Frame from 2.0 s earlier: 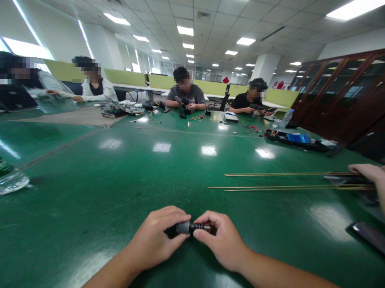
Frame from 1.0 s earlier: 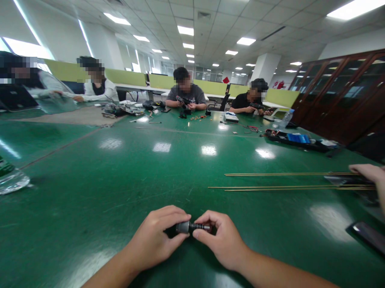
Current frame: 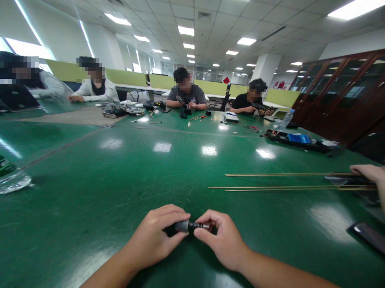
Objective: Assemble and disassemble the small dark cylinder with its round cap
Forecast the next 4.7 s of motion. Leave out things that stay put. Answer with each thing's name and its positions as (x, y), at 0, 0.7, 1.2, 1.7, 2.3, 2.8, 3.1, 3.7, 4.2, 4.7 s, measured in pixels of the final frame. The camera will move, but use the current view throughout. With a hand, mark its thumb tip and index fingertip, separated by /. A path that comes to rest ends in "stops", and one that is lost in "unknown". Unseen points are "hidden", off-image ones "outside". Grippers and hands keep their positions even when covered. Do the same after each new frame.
small dark cylinder with round grey cap: (183, 226) (183, 225) (183, 224) (182, 224) (181, 224) (180, 222) (180, 222) (179, 221) stops
left hand: (185, 230)/(192, 220) (185, 230)/(192, 219) (184, 229)/(192, 218) (183, 228)/(191, 217) (183, 228)/(190, 216) (181, 226)/(189, 216) (181, 226)/(189, 215) (180, 225)/(188, 214) stops

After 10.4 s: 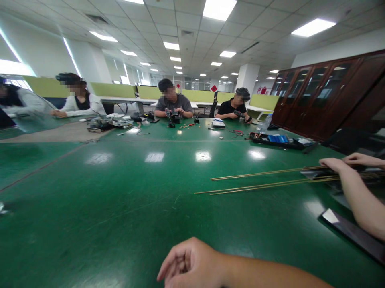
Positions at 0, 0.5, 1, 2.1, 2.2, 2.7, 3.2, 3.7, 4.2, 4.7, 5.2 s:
right hand: outside/(159, 280) outside/(159, 280) (191, 213)/(184, 220) (187, 224)/(185, 211) (187, 224)/(185, 211) (186, 222)/(187, 211) (184, 217)/(183, 215) (184, 217)/(182, 214) (184, 220)/(184, 210) (184, 218)/(182, 216) (184, 219)/(182, 215)

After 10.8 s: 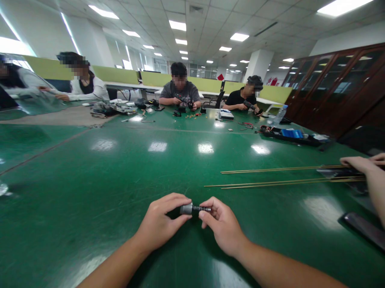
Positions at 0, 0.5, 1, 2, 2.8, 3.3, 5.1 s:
right hand: (201, 212)/(201, 211) (202, 212)/(202, 210) (202, 211)/(204, 210) (203, 209)/(205, 208) (206, 207)/(207, 208) (206, 207)/(207, 207) (214, 200)/(209, 219)

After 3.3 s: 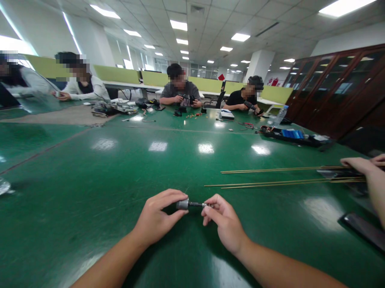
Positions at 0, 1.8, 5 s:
small dark cylinder with round grey cap: (184, 205) hidden (126, 189)
small metal coil spring: (208, 206) (210, 209) (123, 183)
right hand: (205, 206)/(207, 206) (214, 199)/(209, 217) (193, 262)/(178, 241)

